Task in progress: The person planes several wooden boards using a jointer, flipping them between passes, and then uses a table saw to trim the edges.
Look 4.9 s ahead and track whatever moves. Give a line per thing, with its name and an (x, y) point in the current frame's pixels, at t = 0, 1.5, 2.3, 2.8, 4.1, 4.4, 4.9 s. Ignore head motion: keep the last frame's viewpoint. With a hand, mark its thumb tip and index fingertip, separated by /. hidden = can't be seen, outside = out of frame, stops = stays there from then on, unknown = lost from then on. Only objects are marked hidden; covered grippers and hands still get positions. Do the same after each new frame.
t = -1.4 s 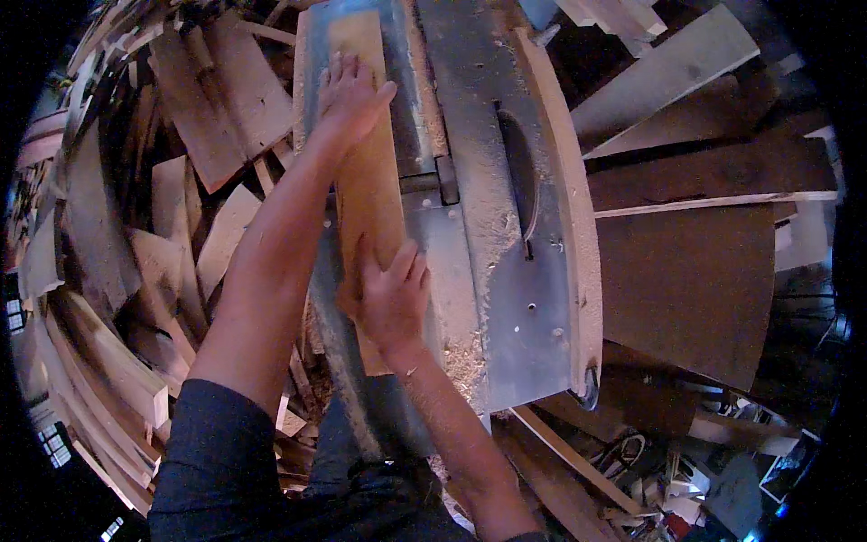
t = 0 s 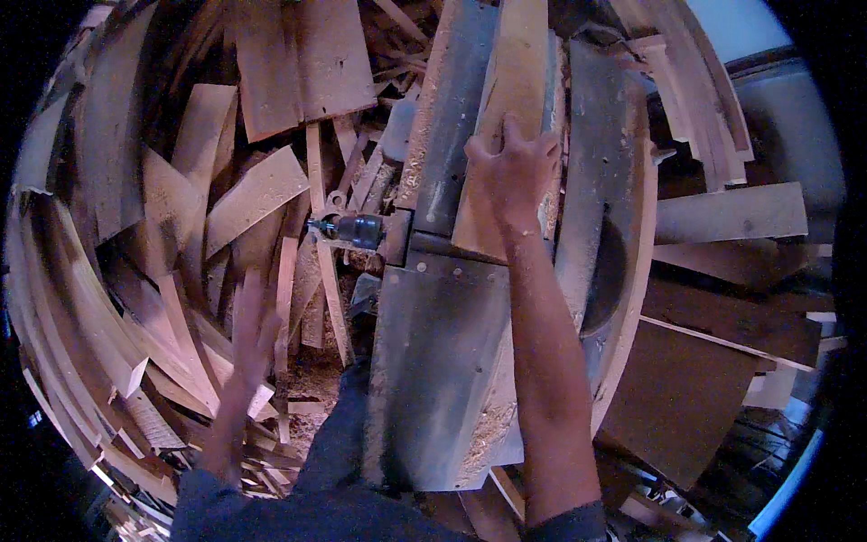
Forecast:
pale wooden board with a knot: (512, 108) (442, 506) (444, 513) (437, 489) (430, 509) (423, 495) outside
left hand: (278, 316)/(258, 278) (427, 487)/(448, 469) (426, 488)/(458, 477) (426, 457)/(447, 454) (395, 466)/(444, 460) (384, 490)/(434, 466) outside/(497, 527)
right hand: (479, 146)/(514, 119) outside outside outside outside outside outside

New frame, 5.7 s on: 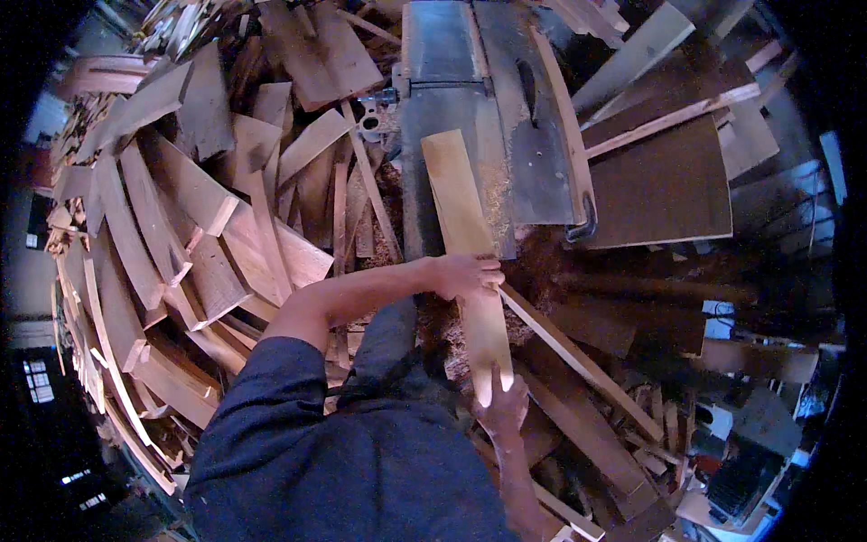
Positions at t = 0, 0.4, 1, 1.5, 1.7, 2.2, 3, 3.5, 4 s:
pale wooden board with a knot: (471, 264) (456, 224) (454, 193) (453, 152) (454, 140) (450, 119) (455, 106) (450, 146) (448, 210)
left hand: (469, 300)/(491, 297) (477, 232)/(462, 202) (481, 195)/(460, 166) (482, 150)/(460, 122) (481, 138)/(461, 112) (474, 112)/(455, 88) (475, 87)/(457, 66) (470, 138)/(450, 115) (472, 222)/(451, 197)
right hand: (478, 398)/(499, 363) (455, 360)/(469, 320) (452, 323)/(467, 282) (454, 276)/(467, 229) (450, 260)/(467, 214) (447, 230)/(462, 182) (444, 191)/(461, 150) (442, 264)/(459, 219) (441, 349)/(459, 308)

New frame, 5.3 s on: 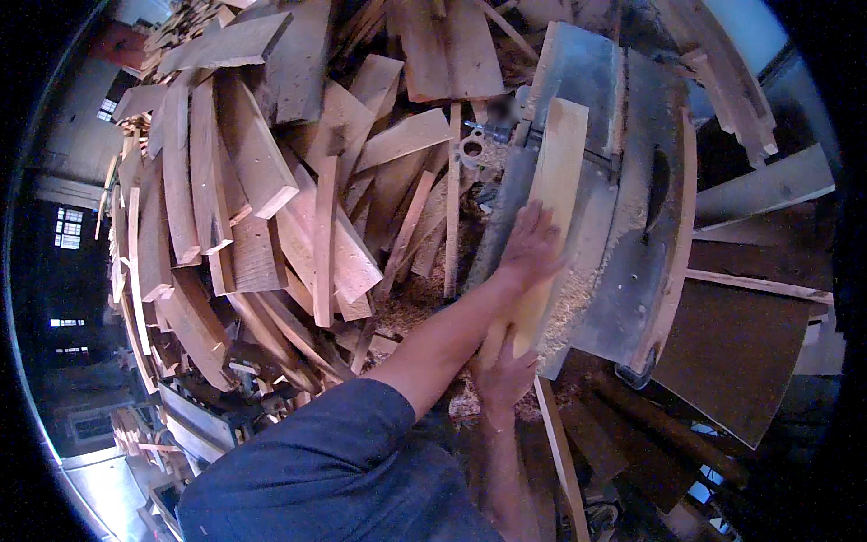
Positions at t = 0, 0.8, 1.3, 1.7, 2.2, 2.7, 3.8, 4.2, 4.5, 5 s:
pale wooden board with a knot: (545, 230) (553, 195) (563, 181) (563, 173) (561, 171) (560, 162) (574, 135) (581, 119) (586, 105) (590, 86)
left hand: (565, 261)/(556, 230) (579, 219)/(568, 188) (586, 199)/(573, 169) (586, 196)/(575, 164) (581, 183)/(570, 155) (581, 162)/(573, 133) (594, 127)/(585, 103) (602, 107)/(590, 86) (606, 90)/(592, 70) (612, 71)/(598, 54)
right hand: (477, 355)/(518, 323) (495, 312)/(538, 282) (502, 287)/(536, 258) (508, 279)/(532, 252) (507, 280)/(529, 253) (510, 256)/(529, 231) (533, 205)/(551, 181) (545, 177)/(562, 155) (557, 152)/(570, 132) (568, 124)/(578, 108)

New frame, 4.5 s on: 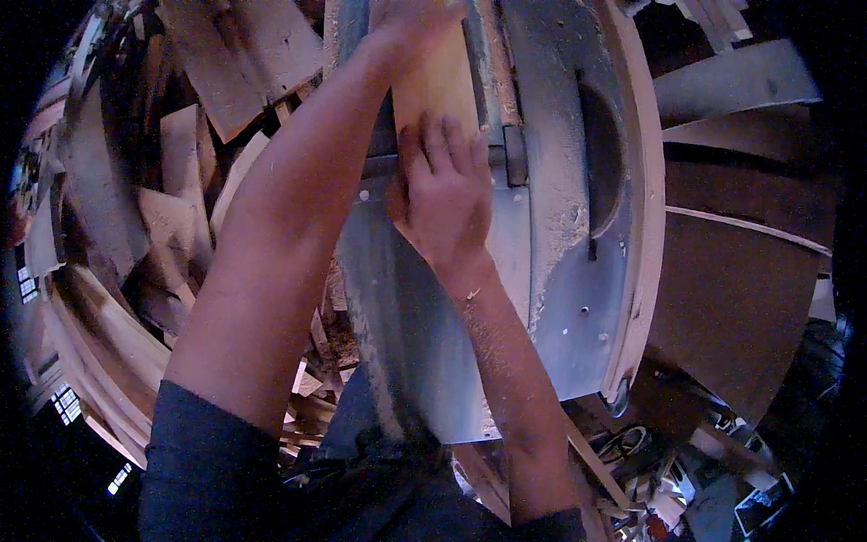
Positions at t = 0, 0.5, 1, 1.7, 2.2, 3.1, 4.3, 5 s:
pale wooden board with a knot: (431, 51) (430, 13) (433, 19) (361, 347) (442, 485) (440, 444) (439, 365) (431, 339)
left hand: (462, 4)/outside outside outside (283, 380)/(334, 321) (384, 504)/(474, 461) (399, 430)/(437, 404) (466, 335)/(439, 297) (465, 286)/(436, 243)
right hand: (406, 177)/(416, 129) (408, 110)/(416, 70) (378, 211)/(371, 166) (421, 498)/(428, 469) (475, 522)/(486, 500) (475, 507)/(494, 494) (449, 468)/(476, 450) (430, 457)/(450, 447)

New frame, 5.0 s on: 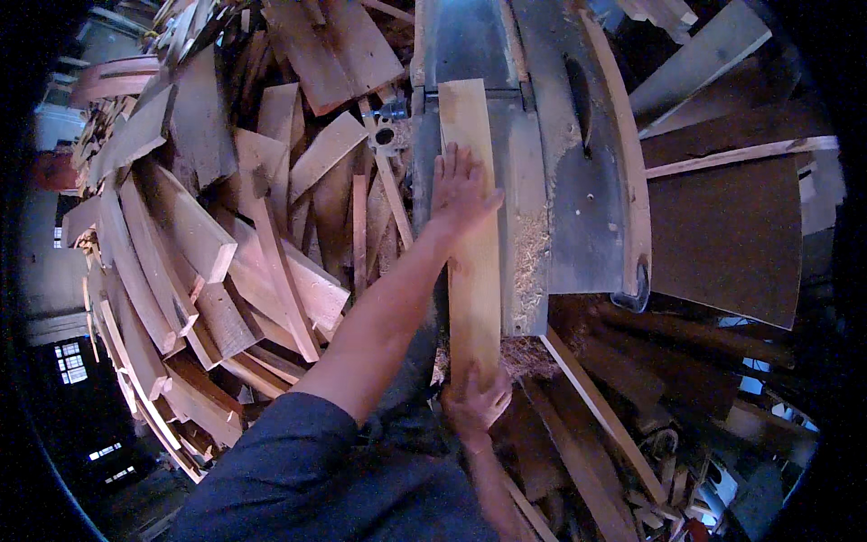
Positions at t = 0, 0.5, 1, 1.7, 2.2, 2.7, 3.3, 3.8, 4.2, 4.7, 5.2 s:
pale wooden board with a knot: (471, 230) (471, 198) (477, 174) (483, 127) (483, 98) (487, 74) (485, 36) (469, 12) outside (388, 65) (397, 400)
left hand: (499, 193)/(479, 162) (497, 164)/(476, 132) (499, 137)/(480, 104) (500, 85)/(483, 58) (494, 59)/(479, 37) (499, 36)/(484, 22) (502, 6)/outside (495, 7)/(485, 1) (389, 170)/(384, 148) (406, 161)/(437, 162) (388, 353)/(406, 335)
right hand: (455, 382)/(479, 360) (452, 360)/(477, 335) (450, 324)/(466, 296) (459, 256)/(474, 226) (464, 212)/(477, 184) (468, 170)/(481, 145) (472, 116)/(485, 93) (473, 78)/(485, 57) (481, 65)/(495, 39) (552, 157)/(510, 146) (585, 422)/(558, 405)

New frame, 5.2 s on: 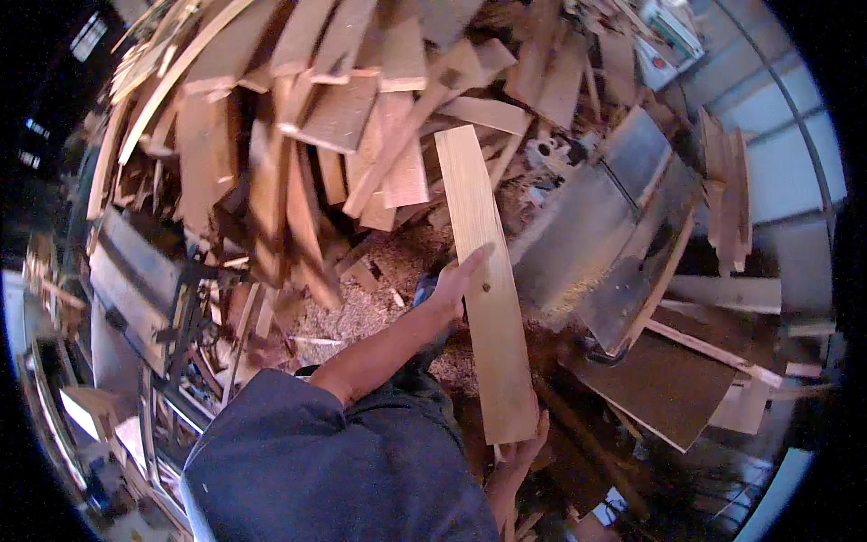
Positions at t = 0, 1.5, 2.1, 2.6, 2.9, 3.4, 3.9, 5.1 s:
pale wooden board with a knot: (490, 282) (106, 410) (86, 418) (82, 427) (78, 429) (70, 421) stops
left hand: (484, 253)/(493, 256) (108, 423)/(110, 408) (152, 444)/(142, 455) (126, 411)/(116, 441) (112, 418)/(105, 438) (110, 424)/(109, 439) (192, 363)/(174, 348) (332, 107)/(324, 108)
right hand: (549, 410)/(532, 389) (145, 402)/(147, 379) (131, 407)/(128, 394) (363, 350)/(367, 338) (351, 356)/(357, 349) (388, 400)/(393, 397) (394, 421)/(392, 412) (410, 412)/(418, 411)

